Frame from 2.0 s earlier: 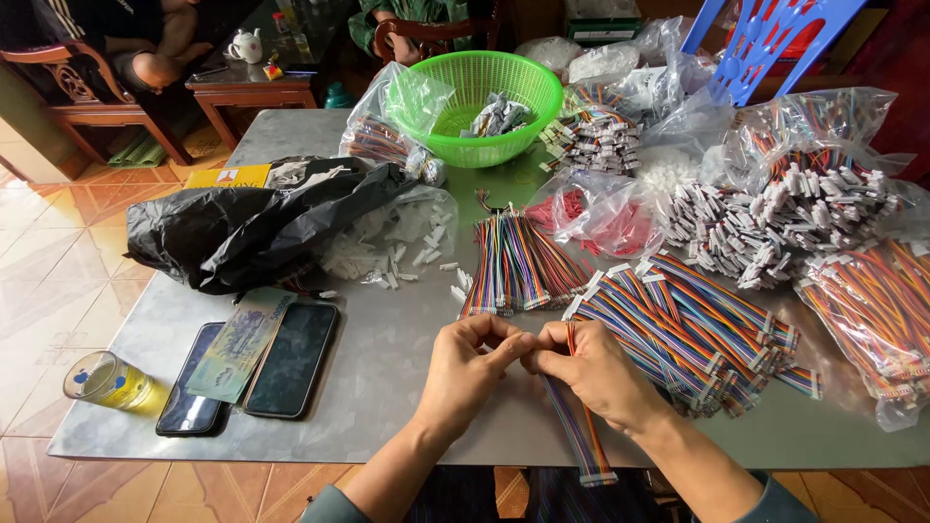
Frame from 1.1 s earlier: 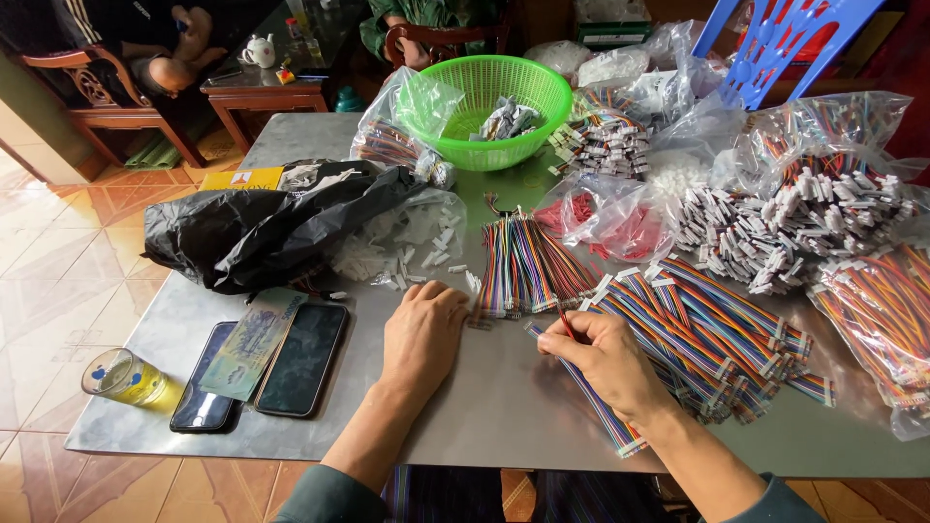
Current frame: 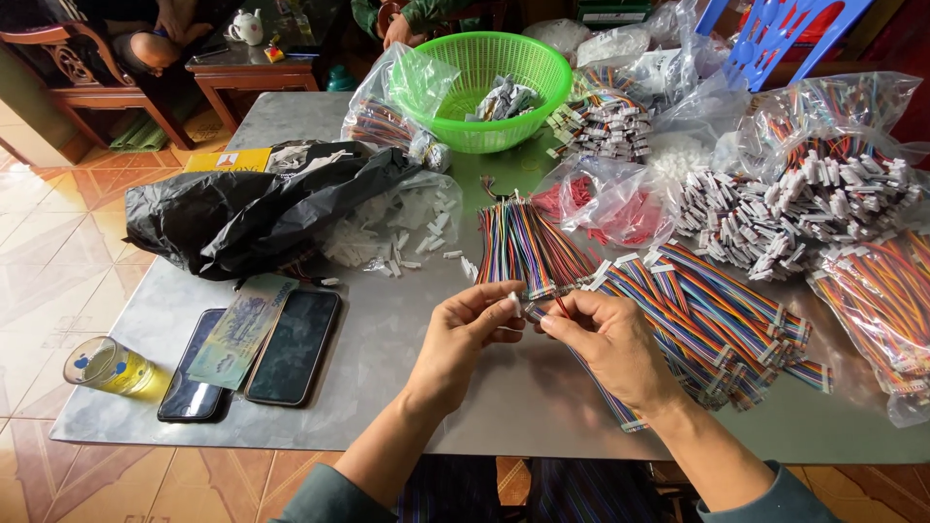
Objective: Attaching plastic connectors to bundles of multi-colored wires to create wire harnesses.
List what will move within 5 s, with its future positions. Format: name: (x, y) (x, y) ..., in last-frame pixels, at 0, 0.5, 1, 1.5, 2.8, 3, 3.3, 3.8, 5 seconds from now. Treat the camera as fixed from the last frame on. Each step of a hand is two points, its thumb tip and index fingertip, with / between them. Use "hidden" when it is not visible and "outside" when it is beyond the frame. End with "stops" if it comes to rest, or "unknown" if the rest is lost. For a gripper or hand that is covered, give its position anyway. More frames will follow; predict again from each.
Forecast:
multi-colored ribbon wire harness: (596, 382) (595, 383) (595, 378) (595, 389) (558, 329) (557, 330) (547, 327) (537, 336) (525, 291)
small white plastic connector: (514, 302) (523, 305) (527, 309) (528, 313) (527, 318) (528, 318) (527, 317) (532, 313) (516, 215)
left hand: (514, 302)/(522, 287) (517, 300)/(527, 293) (519, 305)/(529, 297) (519, 305)/(530, 298) (519, 327)/(526, 307) (518, 329)/(526, 307) (515, 325)/(521, 306) (524, 312)/(524, 330) (549, 347)/(543, 365)
right hand: (544, 320)/(547, 333) (541, 324)/(543, 338) (543, 326)/(543, 337) (538, 330)/(542, 345) (535, 324)/(534, 346) (533, 325)/(531, 346) (542, 328)/(538, 343) (539, 328)/(545, 344) (533, 339)/(532, 337)

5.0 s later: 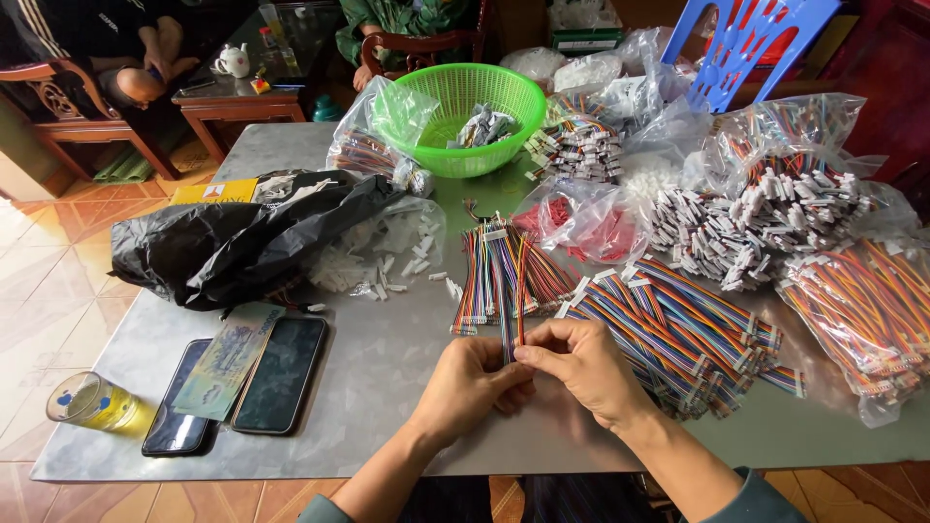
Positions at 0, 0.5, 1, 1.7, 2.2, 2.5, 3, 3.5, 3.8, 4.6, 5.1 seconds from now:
multi-colored ribbon wire harness: (507, 308) (504, 308) (528, 332) (551, 404) (568, 406) (567, 404) (569, 393) (570, 393) (571, 395) (570, 410) (568, 398)
small white plastic connector: (494, 235) (485, 236) (520, 252) (513, 337) (514, 341) (513, 340) stops
left hand: (532, 361)/(527, 379) (531, 365)/(530, 380) (548, 392)/(539, 407) (522, 339)/(508, 314) (517, 335)/(511, 334) (511, 353)/(511, 345) (506, 359)/(507, 339) (504, 329)/(510, 327) (504, 330)/(510, 327) (510, 343)/(515, 328) (512, 343)/(512, 328)
right hand: (516, 355)/(516, 353) (514, 351)/(511, 350) (535, 329)/(534, 326) (514, 344)/(516, 350) (523, 342)/(517, 350) (522, 336)/(520, 345) (537, 325)/(536, 332) (526, 339)/(526, 346) stops

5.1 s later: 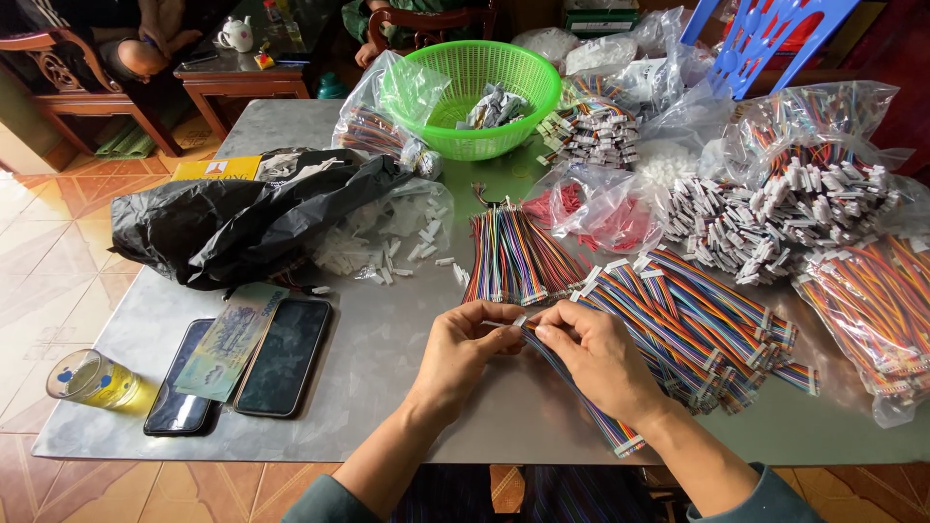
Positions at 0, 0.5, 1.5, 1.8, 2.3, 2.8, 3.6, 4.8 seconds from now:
multi-colored ribbon wire harness: (577, 389) (564, 370) hidden hidden hidden hidden hidden hidden
multi-colored ribbon wire harness: hidden hidden (487, 261) (480, 259) (466, 278) (460, 264) (439, 239) (531, 299)
bundle of multi-colored wires: (514, 256) (514, 256) (514, 256) (526, 247) (535, 246) (525, 228) (508, 244) (534, 253)
left hand: (520, 332)/(521, 316) (521, 331)/(522, 315) (495, 311)/(479, 293) (467, 289)/(466, 293) (469, 337)/(467, 339) (450, 317)/(452, 319) (445, 297)/(451, 301) (522, 351)/(518, 370)
right hand: (543, 327)/(539, 340) (541, 330)/(537, 344) (500, 348)/(495, 294) (501, 342)/(510, 296) (492, 355)/(503, 302) (485, 292)/(485, 260) (505, 255)/(507, 231) (516, 344)/(512, 337)

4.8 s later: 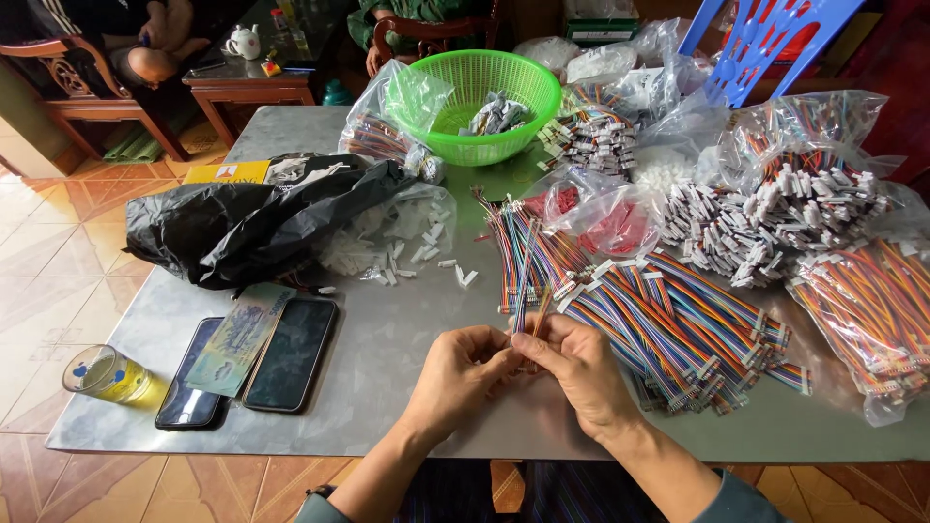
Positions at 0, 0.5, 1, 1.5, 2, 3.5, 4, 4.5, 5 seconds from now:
multi-colored ribbon wire harness: (529, 298) (546, 299) (567, 335) (558, 385) (564, 404) (573, 373) (567, 370) stops
small white plastic connector: (469, 278) (469, 278) (469, 278) (469, 278) (469, 278) (487, 315) (503, 318) (507, 324) (508, 326)
left hand: (520, 347)/(517, 366) (524, 361)/(521, 374) (547, 394)/(546, 408) (524, 338)/(523, 338) (520, 335)/(514, 351) (491, 324)/(488, 313) (499, 318)/(505, 314) stops
right hand: (515, 341)/(511, 334) (520, 339)/(518, 341) (548, 314)/(549, 310) (527, 336)/(531, 344) (513, 361)/(512, 372) (526, 341)/(531, 351) (526, 340)/(534, 350) (525, 343)/(532, 352) (527, 342)/(537, 358)

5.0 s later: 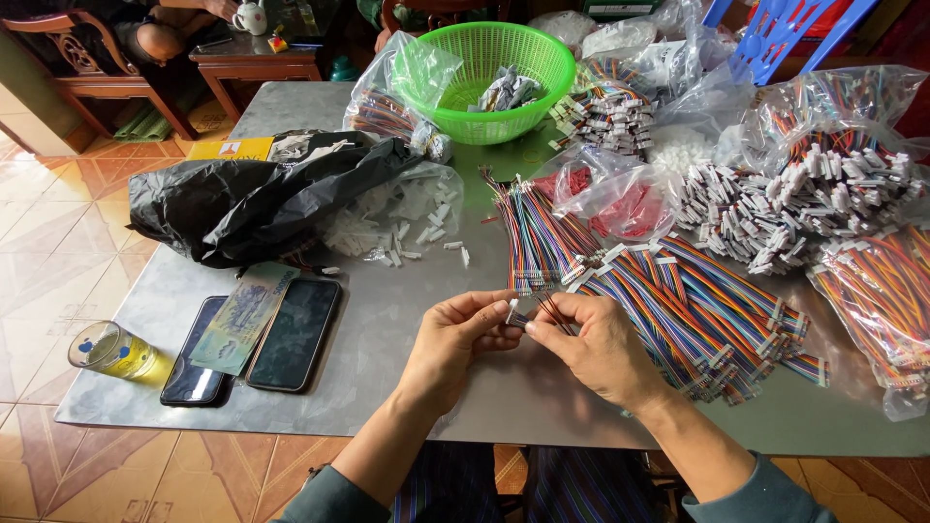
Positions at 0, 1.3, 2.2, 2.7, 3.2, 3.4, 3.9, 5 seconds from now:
multi-colored ribbon wire harness: (570, 357) (547, 327) (527, 337) (581, 330) (521, 282) (530, 291) (557, 340) (574, 376)
small white plastic connector: (511, 309) (514, 315) (528, 309) (591, 252) (512, 210) (526, 217) (548, 263) hidden
left hand: (506, 305)/(513, 298) (507, 324)/(515, 304) (521, 311)/(520, 334) (576, 390)/(550, 398) (534, 342)/(527, 357) (539, 355)/(535, 362) (570, 402)/(543, 420) (510, 329)/(509, 323)
right hand: (531, 327)/(541, 343) (525, 323)/(527, 343) (530, 325)/(533, 342) (587, 273)/(574, 279) (524, 329)/(525, 332) (532, 318)/(530, 319) (570, 288)/(563, 290) (532, 315)/(530, 323)

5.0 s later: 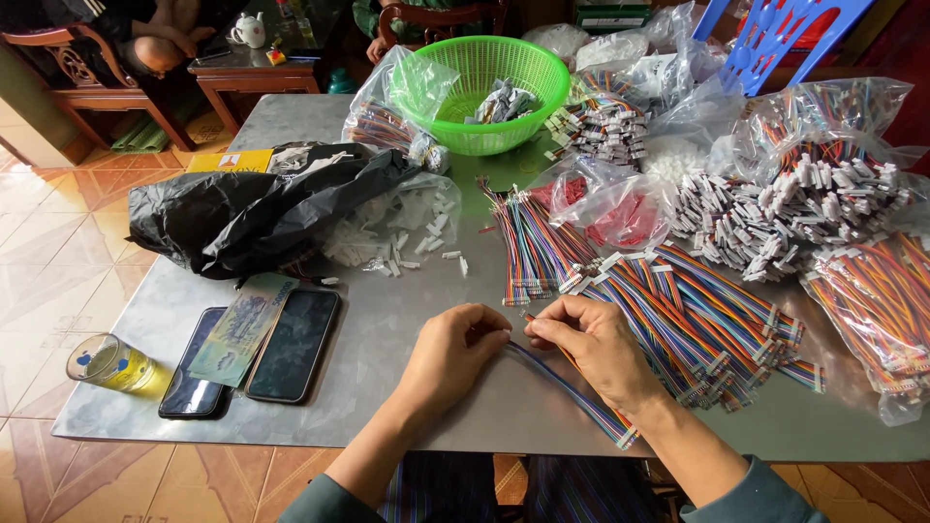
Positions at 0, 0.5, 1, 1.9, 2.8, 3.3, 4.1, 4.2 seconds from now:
multi-colored ribbon wire harness: (573, 384) (574, 389) (581, 395) (571, 379) (607, 335) hidden hidden hidden
small white plastic connector: hidden (511, 322) (517, 320) (514, 321) (568, 284) hidden hidden hidden
handful of white plastic connectors: hidden hidden hidden (392, 262) (392, 262) (392, 251) (442, 263) (464, 277)
left hand: (509, 337)/(507, 332) (508, 313)/(511, 315) (516, 323)/(517, 316) (515, 332)/(515, 315) (506, 326)/(505, 303) (453, 297)/(420, 264) (457, 270)/(448, 266) (480, 284)/(475, 262)
right hand: (531, 323)/(529, 331) (527, 327)/(527, 335) (533, 329)/(533, 339) (535, 330)/(528, 340) (586, 293)/(580, 287) (521, 364)/(548, 354) stops

